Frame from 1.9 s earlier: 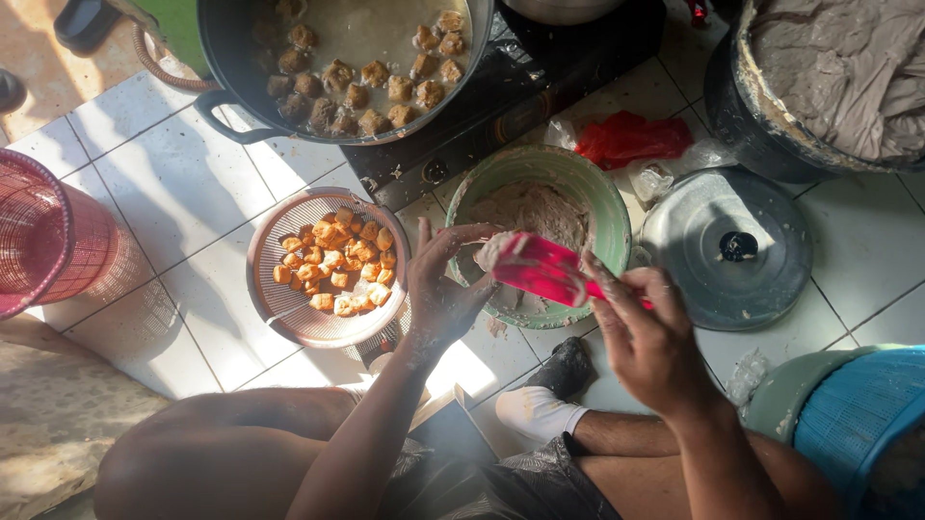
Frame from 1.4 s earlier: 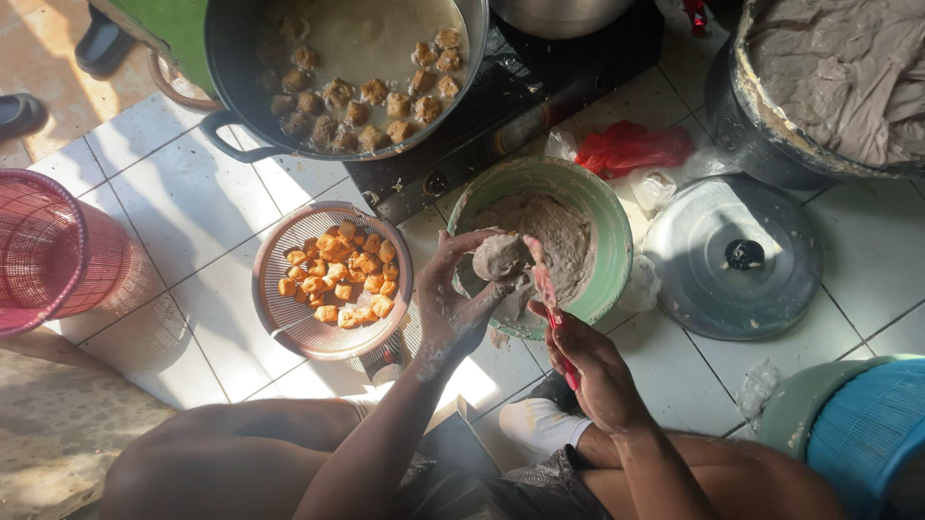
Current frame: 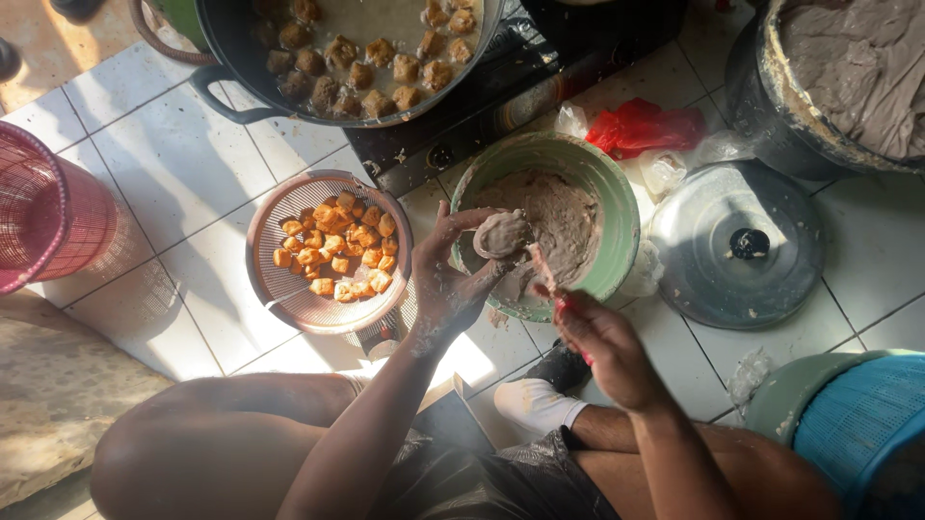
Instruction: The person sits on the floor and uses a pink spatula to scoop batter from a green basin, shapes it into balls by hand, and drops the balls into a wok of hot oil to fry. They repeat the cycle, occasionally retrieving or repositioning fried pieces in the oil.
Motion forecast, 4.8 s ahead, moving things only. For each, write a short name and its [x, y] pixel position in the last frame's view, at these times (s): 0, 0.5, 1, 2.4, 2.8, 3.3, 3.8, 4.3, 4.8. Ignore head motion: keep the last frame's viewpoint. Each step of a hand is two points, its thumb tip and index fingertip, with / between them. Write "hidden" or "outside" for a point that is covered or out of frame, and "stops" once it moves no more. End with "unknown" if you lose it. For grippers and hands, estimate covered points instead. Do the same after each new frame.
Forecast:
pink spatula: [556, 293] [583, 318] [626, 320] [521, 245] [557, 246] [575, 272] [580, 266] [561, 281] [578, 276]
fried tofu piece: [500, 235] [395, 87] hidden hidden hidden hidden hidden hidden hidden
fried tofu piece: hidden hidden hidden hidden [368, 311] [527, 289] [523, 286] [537, 247] [539, 242]
left hand: [514, 257]/[501, 219] [413, 101]/[397, 65] [364, 51]/outside [384, 309]/[375, 310] [386, 315]/[374, 311] [532, 289]/[523, 275] [515, 279]/[521, 281] [519, 256]/[530, 240] [530, 273]/[535, 225]
right hand: [566, 313]/[537, 297] [588, 338]/[570, 326] [629, 344]/[613, 333] [522, 253]/[517, 251] [558, 262]/[555, 259] [544, 297]/[552, 292] [563, 293]/[560, 296] [568, 298]/[564, 288] [585, 296]/[580, 284]

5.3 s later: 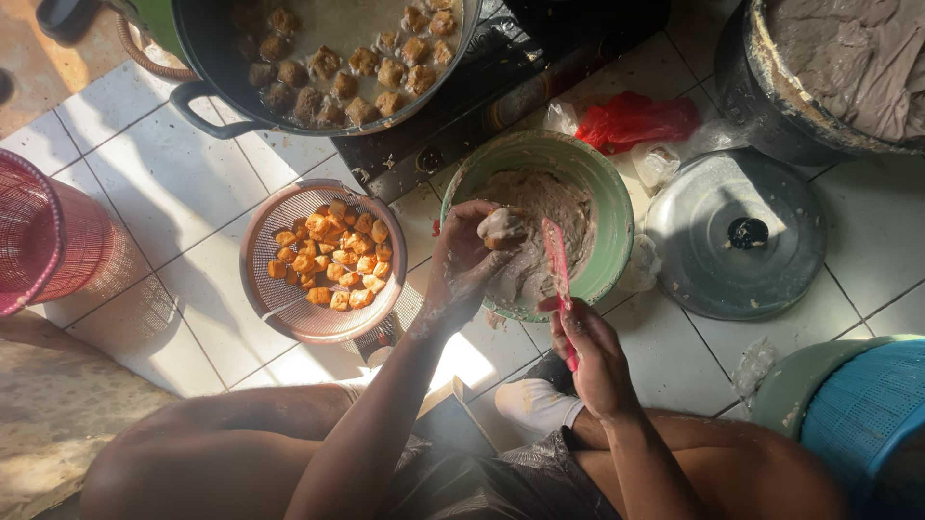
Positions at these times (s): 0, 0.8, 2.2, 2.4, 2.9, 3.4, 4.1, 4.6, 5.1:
pink spatula: [562, 289] [552, 280] [538, 256] [522, 255] [540, 271] [530, 284] [553, 248] [522, 288] [592, 299]
fried tofu piece: [502, 230] [504, 225] [478, 212] [461, 212] [490, 221] [481, 210] [478, 229] [481, 224] [364, 92]
left hand: [512, 254]/[498, 210] [501, 243]/[491, 207] [485, 228]/[469, 194] [492, 240]/[470, 198] [506, 242]/[487, 202] [492, 230]/[472, 193] [503, 247]/[480, 205] [499, 243]/[479, 207] [382, 98]/[363, 78]
right hand: [567, 311]/[542, 302] [560, 301]/[530, 303] [552, 287]/[522, 285] [545, 287]/[542, 264] [545, 302]/[517, 288] [549, 298]/[507, 299] [584, 277]/[577, 250] [529, 314]/[501, 302] [596, 332]/[578, 324]

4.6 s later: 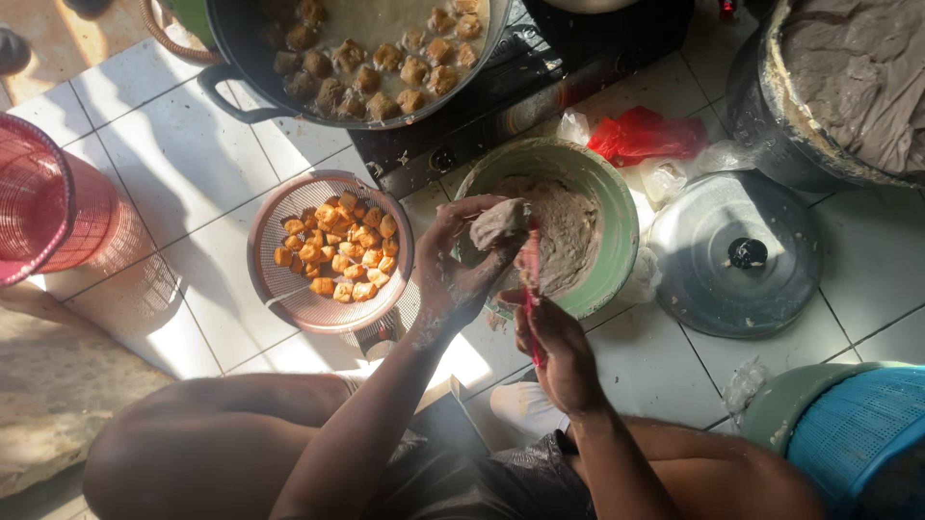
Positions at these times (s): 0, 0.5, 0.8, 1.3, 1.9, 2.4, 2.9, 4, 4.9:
pink spatula: [530, 292] [595, 308] [611, 328] [580, 294] [565, 267] [568, 243] [565, 262] [576, 286] [602, 297]
fried tofu piece: [499, 225] [387, 88] hidden hidden hidden hidden hidden hidden hidden
fried tofu piece: hidden hidden hidden hidden hidden [322, 309] [554, 288] [524, 260] [544, 272]
left hand: [516, 245]/[499, 209] [404, 94]/[387, 74] [409, 43]/outside [370, 284]/[336, 270] [373, 337]/[342, 316] [350, 317]/[337, 311] [540, 305]/[542, 290] [530, 260]/[521, 256] [535, 304]/[546, 247]
right hand: [537, 318]/[509, 304] [597, 341]/[579, 332] [611, 346]/[591, 340] [580, 297]/[575, 294] [566, 266]/[561, 263] [566, 256]/[565, 249] [544, 299]/[557, 284] [573, 313]/[559, 298] [603, 322]/[602, 309]

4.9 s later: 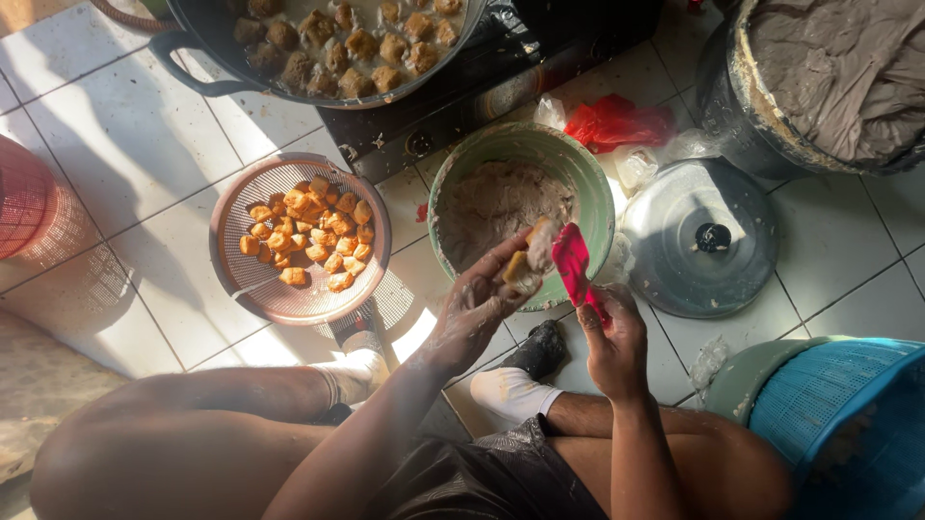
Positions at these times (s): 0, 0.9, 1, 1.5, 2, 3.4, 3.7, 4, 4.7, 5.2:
pink spatula: [580, 282] [543, 303] [544, 296] [589, 274] [557, 301] [492, 315] [553, 306] [573, 332] [591, 284] [530, 274]
fried tofu piece: [526, 257] [508, 241] [505, 234] [508, 244] [497, 239] [477, 223] [404, 125] [361, 36] hidden hidden
left hand: [519, 289]/[527, 232] [517, 268]/[501, 221] [509, 260]/[496, 215] [524, 267]/[512, 215] [509, 269]/[505, 212] [500, 256]/[479, 201] [425, 141]/[415, 86] [370, 57]/outside [314, 60]/[292, 7] [341, 286]/[313, 249]
right hand: [581, 306]/[579, 294] [551, 326]/[523, 325] [548, 316]/[522, 314] [605, 296]/[607, 279] [568, 323]/[570, 302] [496, 323]/[475, 316] [556, 324]/[536, 317] [566, 343]/[545, 337] [590, 305]/[582, 301] [531, 279]/[525, 280]

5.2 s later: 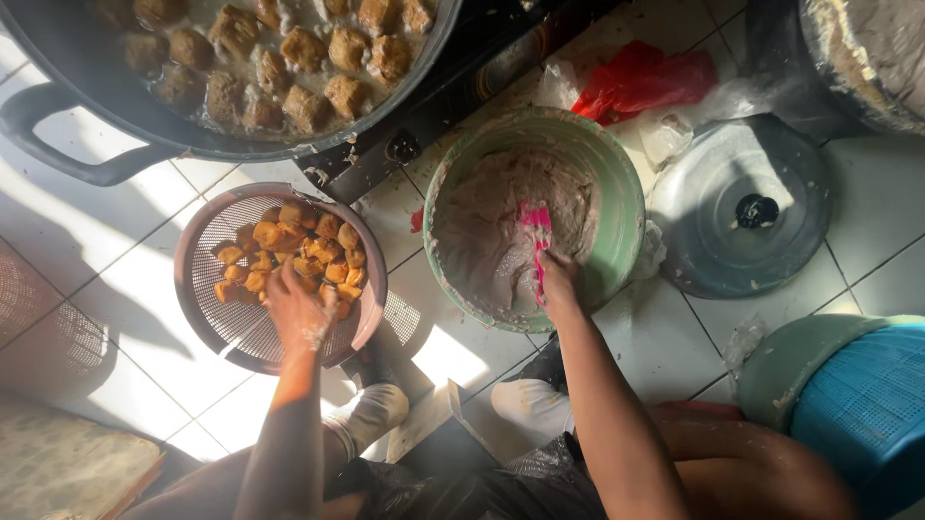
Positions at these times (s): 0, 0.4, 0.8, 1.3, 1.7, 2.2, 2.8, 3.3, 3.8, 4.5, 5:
pink spatula: [539, 248] [530, 225] [529, 200] [576, 207] [557, 253] [552, 252] [563, 254] [590, 257] [595, 239] [553, 249] [614, 267]
fried tofu piece: hidden hidden hidden [312, 261] [521, 280] [504, 266] [510, 230] [507, 218] [514, 212] [528, 197] [530, 214]
left hand: [335, 290]/[295, 256] [332, 300]/[311, 293] [327, 311]/[300, 311] [327, 257]/[314, 248] [522, 291]/[510, 270] [489, 256]/[493, 257] [502, 237]/[506, 203] [508, 243]/[508, 195] [516, 235]/[501, 187] [545, 224]/[505, 147] [539, 241]/[520, 158]
right hand: [540, 254]/[534, 255] [530, 219]/[525, 222] [529, 208]/[527, 203] [580, 229]/[573, 225] [528, 284]/[535, 282] [542, 274]/[538, 283] [575, 278]/[574, 266] [602, 280]/[601, 262] [609, 270]/[604, 254] [564, 288]/[545, 273] [632, 299]/[640, 280]

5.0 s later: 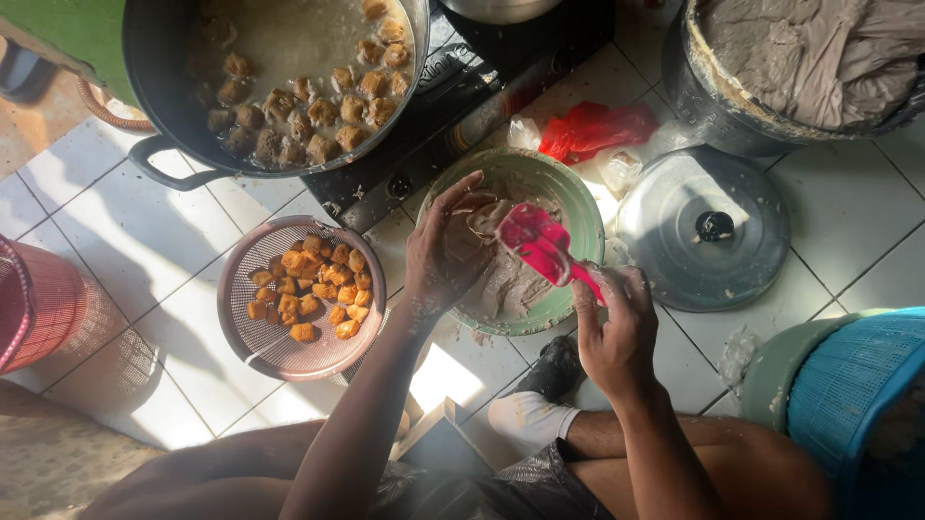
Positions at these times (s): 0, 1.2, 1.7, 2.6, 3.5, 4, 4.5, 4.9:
pink spatula: [561, 260] [523, 281] [579, 296] [555, 294] [550, 241] [534, 265] [512, 271] [509, 285]
fried tofu piece: [487, 221] [479, 206] [333, 93] hidden hidden hidden hidden hidden
fried tofu piece: hidden hidden hidden hidden [336, 354] [411, 288] [490, 303] [452, 312]
left hand: [500, 245]/[472, 176] [493, 230]/[452, 167] [355, 109]/[316, 39] [320, 293]/[295, 281] [345, 353]/[328, 347] [414, 301]/[406, 279] [485, 312]/[477, 303] [451, 316]/[453, 315]
right hand: [578, 284]/[584, 269] [529, 296]/[511, 289] [585, 316]/[572, 312] [555, 300]/[551, 296] [545, 256]/[547, 250] [535, 283]/[533, 283] [495, 299]/[503, 289] [508, 294]/[501, 296]

